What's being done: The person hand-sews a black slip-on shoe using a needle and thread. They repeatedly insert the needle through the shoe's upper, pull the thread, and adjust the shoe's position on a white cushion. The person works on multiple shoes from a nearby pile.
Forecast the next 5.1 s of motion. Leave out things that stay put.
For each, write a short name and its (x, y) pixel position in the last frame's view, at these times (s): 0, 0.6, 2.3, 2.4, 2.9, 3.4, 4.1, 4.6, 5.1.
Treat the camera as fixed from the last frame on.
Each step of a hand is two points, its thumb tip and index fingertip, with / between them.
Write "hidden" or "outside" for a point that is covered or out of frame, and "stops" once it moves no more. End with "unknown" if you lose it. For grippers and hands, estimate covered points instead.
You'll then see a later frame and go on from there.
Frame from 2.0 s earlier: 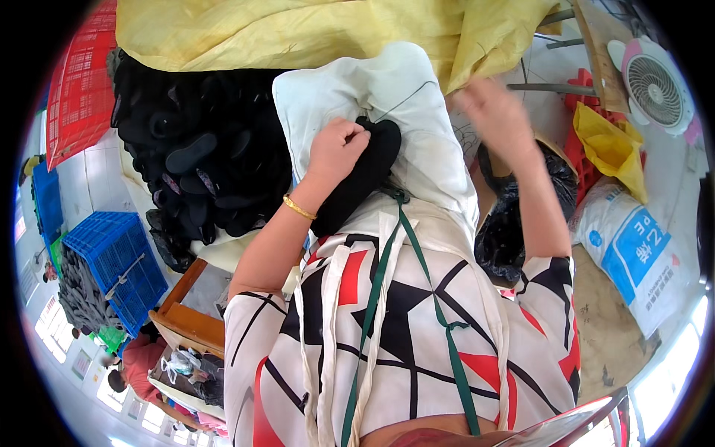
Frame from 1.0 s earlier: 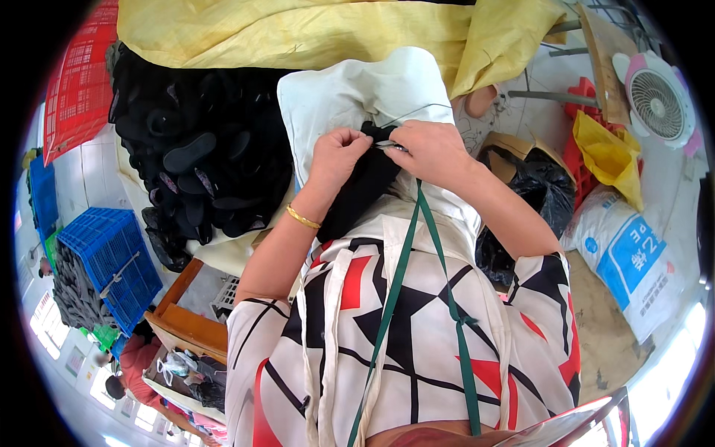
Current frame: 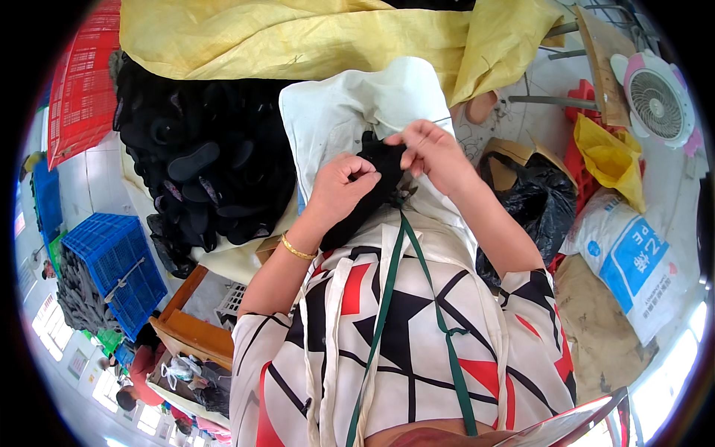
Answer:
small black bow with pink bead: hidden hidden hidden hidden hidden hidden (365, 161) (363, 187) (361, 195)
sewing needle with black thread: (389, 139) (474, 121) (378, 138) (379, 138) (398, 137) (384, 133) (391, 143) (374, 181) (368, 190)
left hand: (375, 177)/(370, 178) (378, 185)/(370, 183) outside outside (367, 135)/(356, 130) (362, 129)/(352, 123) (366, 173)/(365, 161) (344, 190)/(356, 178) (346, 196)/(354, 187)
right hand: (407, 130)/(404, 138) (493, 104)/(484, 107) (387, 145)/(386, 138) (387, 145)/(387, 139) (405, 145)/(403, 140) (394, 145)/(394, 132) (381, 168)/(377, 157) (389, 184)/(382, 178) (389, 195)/(377, 189)

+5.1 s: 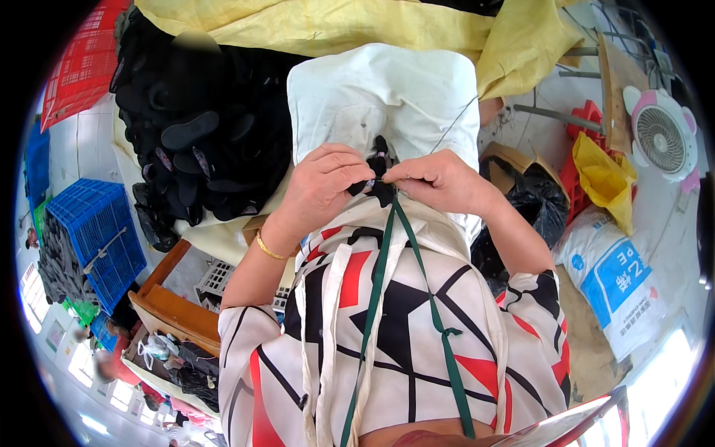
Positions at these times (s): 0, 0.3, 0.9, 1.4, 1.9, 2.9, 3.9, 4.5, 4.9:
black slip-on shoe: (190, 131) (190, 131) (190, 131) (190, 131) (190, 131) (184, 132) (335, 151) (343, 144) (341, 144)
small black bow with pink bead: (372, 182) (372, 190) (376, 205) (364, 189) (349, 167) (391, 145) (367, 149) (352, 164) (351, 165)
sewing needle with black thread: (380, 179) (380, 188) (386, 193) (372, 178) (483, 122) (382, 140) (386, 140) (362, 152) (360, 154)
left hand: (356, 182)/(367, 173) (361, 190)/(371, 181) (369, 207)/(377, 198) (369, 198)/(368, 188) (343, 171)/(342, 166) (199, 126)/(202, 131) (362, 183)/(353, 156) (344, 149)/(344, 155) (345, 150)/(346, 156)
right hand: (401, 186)/(389, 179) (398, 189)/(387, 185) (388, 201)/(376, 183) (379, 193)/(380, 184) (513, 106)/(507, 113) (390, 151)/(391, 145) (376, 158)/(372, 152) (371, 159)/(370, 159) (371, 159)/(369, 159)

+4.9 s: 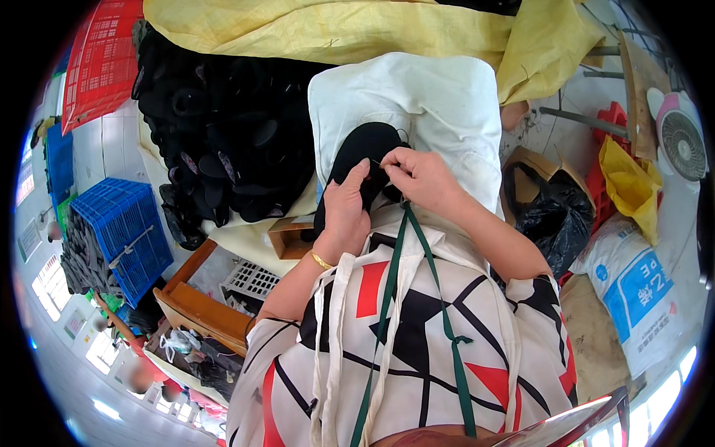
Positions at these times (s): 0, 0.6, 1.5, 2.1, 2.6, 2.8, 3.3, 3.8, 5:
black slip-on shoe: (357, 158) (359, 160) (350, 151) (426, 156) (419, 155) (417, 152) (417, 151) (416, 150) (405, 151)
small black bow with pink bead: (371, 175) (371, 178) (372, 169) (399, 156) (400, 179) (402, 175) (403, 176) (404, 177) (416, 181)
sewing needle with black thread: (380, 164) (378, 167) (418, 129) (513, 127) (492, 152) (422, 175) (410, 180) stops
left hand: (364, 160)/(365, 166) (363, 165)/(366, 168) (387, 166)/(376, 165) (419, 157)/(407, 162) (400, 173)/(402, 172) (396, 168)/(404, 174) unknown
right hand: (390, 170)/(389, 169) (386, 170)/(387, 169) (420, 124)/(414, 134) (510, 136)/(508, 139) (498, 154)/(496, 149) (434, 185)/(428, 184) (422, 191)/(417, 185) (424, 190)/(418, 186) (415, 184)/(415, 172)

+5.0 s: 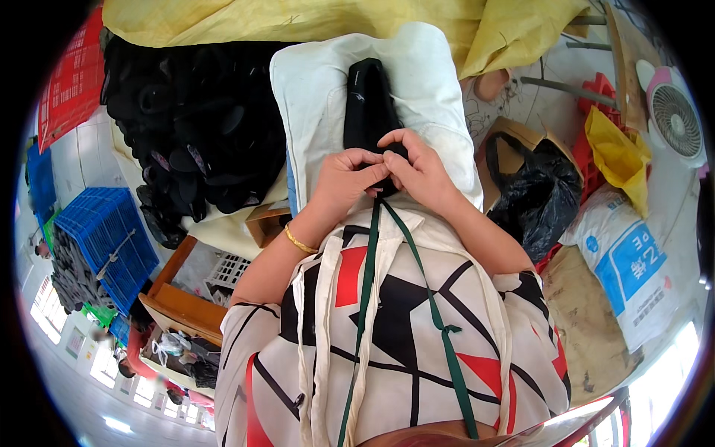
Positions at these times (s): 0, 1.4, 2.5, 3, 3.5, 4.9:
small black bow with pink bead: (387, 155) hidden (381, 173) (380, 174) (376, 177) (377, 170)
sewing needle with black thread: (383, 155) (488, 145) (381, 163) (379, 164) (362, 168) (382, 168)
left hand: (387, 167)/(388, 162) (377, 184)/(379, 175) (375, 185)/(375, 177) (373, 184)/(373, 177) (366, 185)/(371, 176) (371, 179)/(368, 169)
right hand: (386, 159)/(385, 147) (499, 149)/(491, 143) (393, 166)/(388, 161) (393, 166)/(389, 160) (369, 164)/(373, 158) (397, 171)/(395, 167)

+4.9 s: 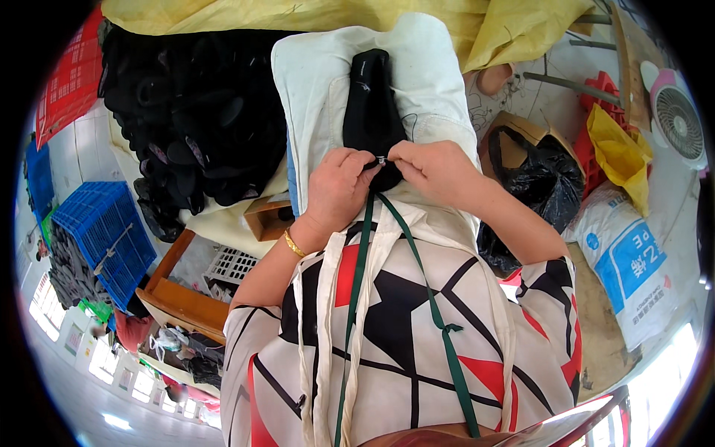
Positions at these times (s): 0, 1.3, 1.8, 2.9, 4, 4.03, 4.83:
black slip-on shoe: (372, 118) (371, 117) (370, 113) (377, 119) (308, 85) (302, 86) (323, 111)
small black bow with pink bead: (381, 161) (378, 160) (382, 164) (383, 161) (283, 112) (273, 106) (301, 78)
sewing needle with black thread: (387, 159) (382, 155) (370, 157) (391, 98) (407, 81) (407, 77) (328, 53)
left hand: (374, 170)/(371, 160) (373, 171)/(372, 161) (369, 173)/(376, 162) (372, 166)/(375, 156) (254, 110)/(251, 93) (239, 100)/(238, 81) (303, 87)/(287, 84)
right hand: (402, 162)/(399, 158) (388, 160)/(392, 152) (376, 149)/(379, 150) (402, 120)/(410, 117) (434, 73)/(420, 69) (446, 65)/(431, 64) (320, 68)/(319, 47)

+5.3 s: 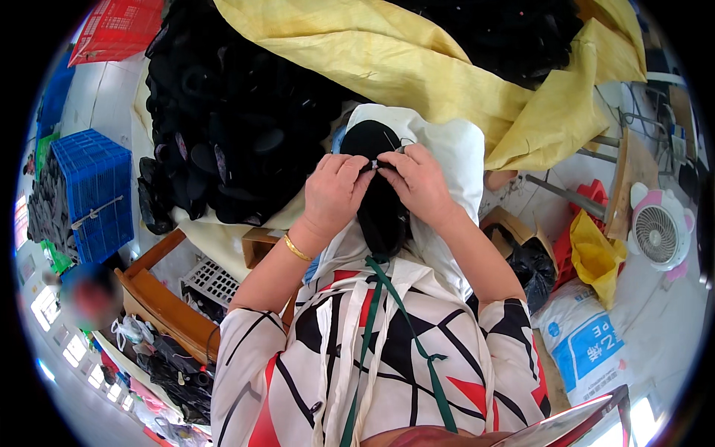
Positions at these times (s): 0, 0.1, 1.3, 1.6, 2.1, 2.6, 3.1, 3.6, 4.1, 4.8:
black slip-on shoe: (379, 192) (379, 193) (382, 197) (386, 199) (392, 193) (382, 203) (380, 203) (375, 204) (376, 203) (385, 205)
sewing needle with black thread: (390, 142) (391, 144) (423, 172) (429, 186) (364, 246) (388, 173) (385, 175) (378, 173) (377, 173) (383, 159)
left hand: (367, 171)/(365, 162) (370, 173)/(365, 164) (371, 148)/(364, 161) (372, 159)/(365, 158) (400, 173)/(368, 159) (371, 157)/(365, 161) (372, 158)/(366, 164) (370, 157)/(366, 163) (371, 158)/(369, 164) (374, 162)/(372, 166)
right hand: (383, 171)/(386, 160) (381, 172)/(387, 160) (444, 167)/(447, 198) (448, 167)/(444, 192) (372, 270)/(369, 263) (397, 188)/(397, 187) (395, 183)/(394, 180) (383, 183)/(389, 179) (387, 184)/(390, 179) (396, 156)/(398, 157)

